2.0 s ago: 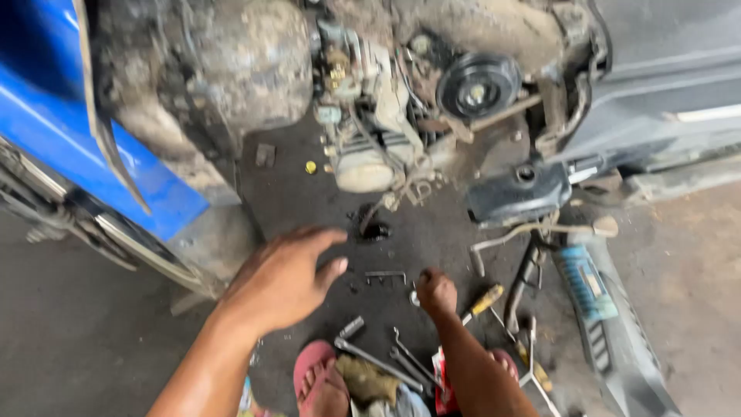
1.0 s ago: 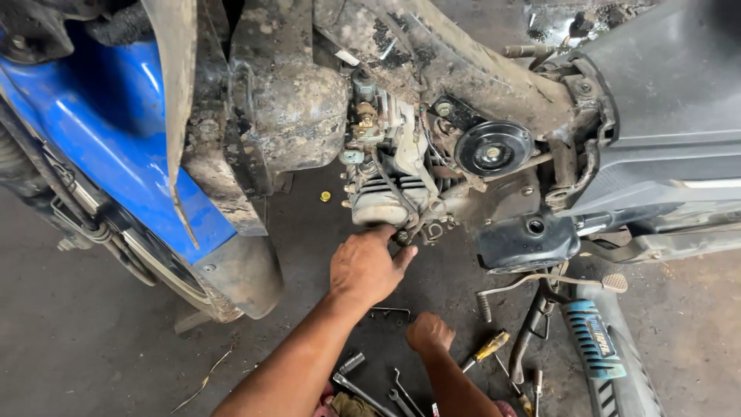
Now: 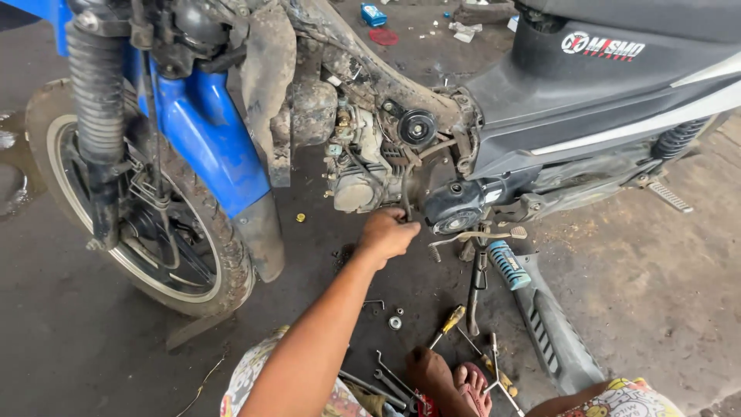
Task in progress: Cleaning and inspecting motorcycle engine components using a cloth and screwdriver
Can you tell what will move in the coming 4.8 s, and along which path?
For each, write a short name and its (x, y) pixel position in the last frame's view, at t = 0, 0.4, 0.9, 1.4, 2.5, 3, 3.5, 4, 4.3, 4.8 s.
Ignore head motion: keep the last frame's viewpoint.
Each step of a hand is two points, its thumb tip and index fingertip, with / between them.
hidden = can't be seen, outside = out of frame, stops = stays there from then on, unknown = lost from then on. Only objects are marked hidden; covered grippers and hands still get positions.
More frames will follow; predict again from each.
rubber hose with metal fitting: (405, 192) (371, 167) (362, 163) (360, 162) (369, 175) stops
white and pale blue cloth: (390, 393) (390, 393) (390, 393) (390, 393) (390, 393) (391, 402) (392, 410) outside outside (359, 328)
left hand: (418, 226)/(409, 215) (349, 180)/(344, 166) (335, 178)/(332, 169) (342, 176)/(336, 161) (320, 190)/(335, 147) (331, 193)/(337, 189) (333, 183)/(342, 150) (321, 227)/(311, 222) (324, 247)/(324, 240) (361, 280)/(358, 265)
right hand: (414, 365)/(416, 365) (410, 366)/(416, 371) (382, 256)/(381, 260) (378, 284)/(375, 288) (390, 300)/(388, 305) (404, 298)/(407, 286) (357, 259)/(356, 260) (371, 402)/(380, 388) (399, 416)/(396, 401) (382, 340)/(379, 334)

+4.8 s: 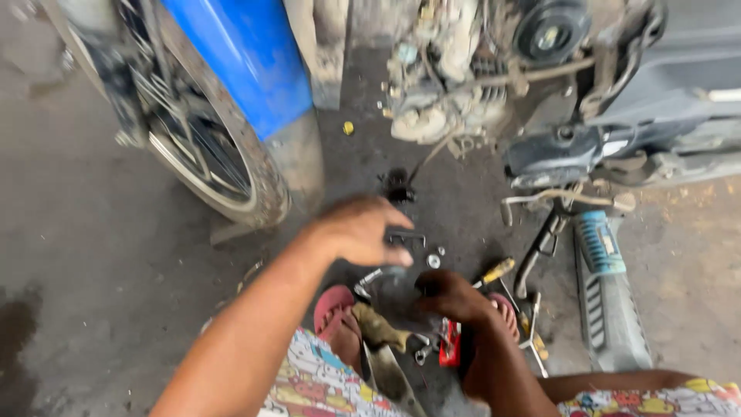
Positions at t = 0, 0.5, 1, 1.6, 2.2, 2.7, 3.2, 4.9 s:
white and pale blue cloth: (396, 297) (454, 43) (347, 123) (425, 51) (460, 55) (457, 48) (456, 36) (456, 48)
left hand: (409, 254)/(408, 227) (427, 78)/(426, 53) (370, 110)/(367, 116) (405, 90)/(411, 73) (417, 88)/(418, 63) (410, 93)/(420, 58) (404, 93)/(427, 57) (424, 82)/(423, 61)
right hand: (418, 304)/(416, 292) (602, 338)/(600, 307) (582, 314)/(594, 308) (596, 324)/(600, 309) (607, 336)/(609, 314) (605, 334)/(604, 312) (605, 334)/(598, 310) unknown

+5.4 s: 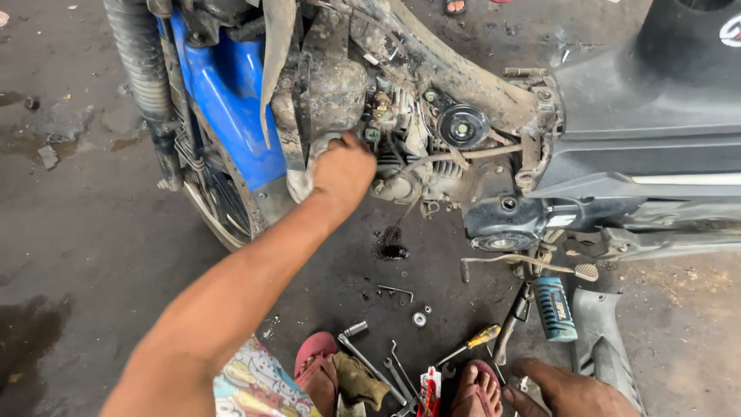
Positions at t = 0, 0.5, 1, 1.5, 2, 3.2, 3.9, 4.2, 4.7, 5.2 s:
rubber hose with metal fitting: (405, 169) (405, 169) (405, 169) (405, 169) (405, 169) (396, 163) (376, 161) (375, 161) (380, 159) (397, 155)
white and pale blue cloth: (306, 174) (349, 207) (380, 165) (372, 172) (332, 253) (355, 218) (345, 214) (344, 214) (351, 215) (360, 203)
left hand: (345, 166)/(346, 145) (345, 158)/(344, 154) (371, 140)/(363, 141) (369, 151)/(370, 151) (347, 202)/(340, 194) (358, 167)/(357, 156) (353, 163)/(353, 150) (355, 163)/(354, 152) (351, 164)/(354, 151) (361, 155)/(362, 150)
right hand: (508, 399)/(516, 373) (529, 402)/(533, 376) (528, 394)/(526, 363) (534, 406)/(536, 379) (664, 332)/(636, 329) (379, 179)/(379, 171) (349, 157)/(351, 150) (349, 157)/(350, 152) (354, 156)/(363, 151) (385, 267)/(384, 262)

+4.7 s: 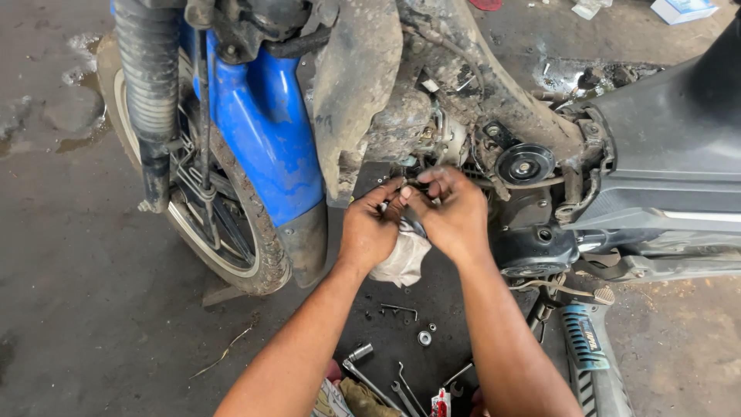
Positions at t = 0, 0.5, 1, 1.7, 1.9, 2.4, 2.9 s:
rubber hose with metal fitting: (417, 184) (433, 177) (436, 184) stops
white and pale blue cloth: (403, 255) (406, 238) (406, 240) (398, 243) (397, 244) (399, 244) (409, 246)
left hand: (403, 198)/(403, 183) (409, 186)/(407, 179) (414, 185)/(408, 178) (413, 181)/(405, 184) (411, 182)/(406, 184) (411, 185)/(404, 184) (411, 188)/(408, 184)
right hand: (412, 192)/(422, 186) (423, 301)/(419, 295) (446, 228)/(440, 219) (417, 201)/(423, 198) (417, 200)/(423, 198) (412, 197)/(423, 199) (430, 308)/(429, 312)

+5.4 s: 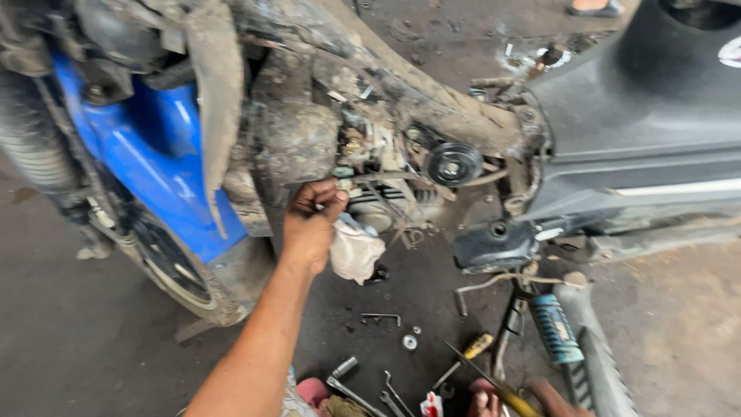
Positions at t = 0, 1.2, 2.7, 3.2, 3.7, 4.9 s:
white and pale blue cloth: (355, 249) (351, 250) (342, 246) (339, 241) (342, 243) (346, 246)
large yellow-handled screwdriver: (515, 401) (388, 261) (370, 259) (353, 273) (354, 277) (362, 284)
left hand: (345, 196)/(335, 186) (342, 200)/(335, 187) (340, 190)/(334, 179) (340, 182)/(335, 176) stops
right hand: (502, 402)/(516, 391) (381, 286)/(394, 270) (362, 287)/(374, 274) (373, 282)/(345, 280) (377, 279)/(345, 279) (384, 283)/(371, 293)

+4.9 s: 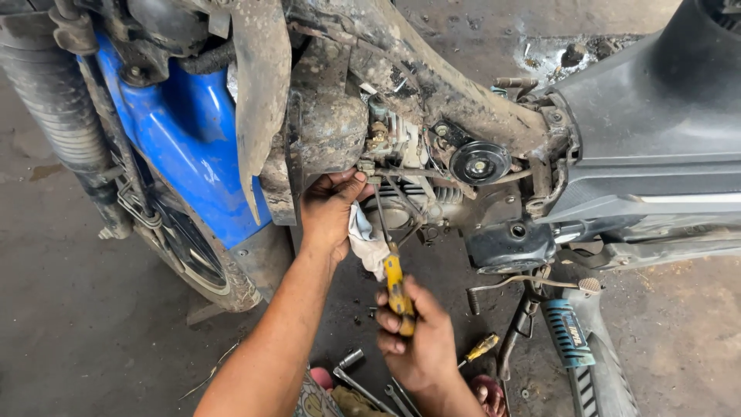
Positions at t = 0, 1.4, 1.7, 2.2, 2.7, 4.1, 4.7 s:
white and pale blue cloth: (367, 241) (366, 241) (366, 240) (366, 245) (352, 241) (331, 281) (336, 280)
large yellow-handled screwdriver: (395, 279) (388, 269) (386, 271) (386, 283) (371, 282) stops
left hand: (362, 177)/(355, 173) (355, 173)/(353, 176) (355, 173)/(353, 177) (355, 174)/(351, 176) (355, 177)/(355, 177) (370, 204)/(381, 212) (366, 199)/(387, 209)
right hand: (406, 279)/(393, 289) (379, 281)/(394, 255) (375, 281)/(389, 259) (394, 272)/(389, 273) (383, 271)/(362, 272) (404, 283)/(351, 289) (388, 282)/(366, 288)

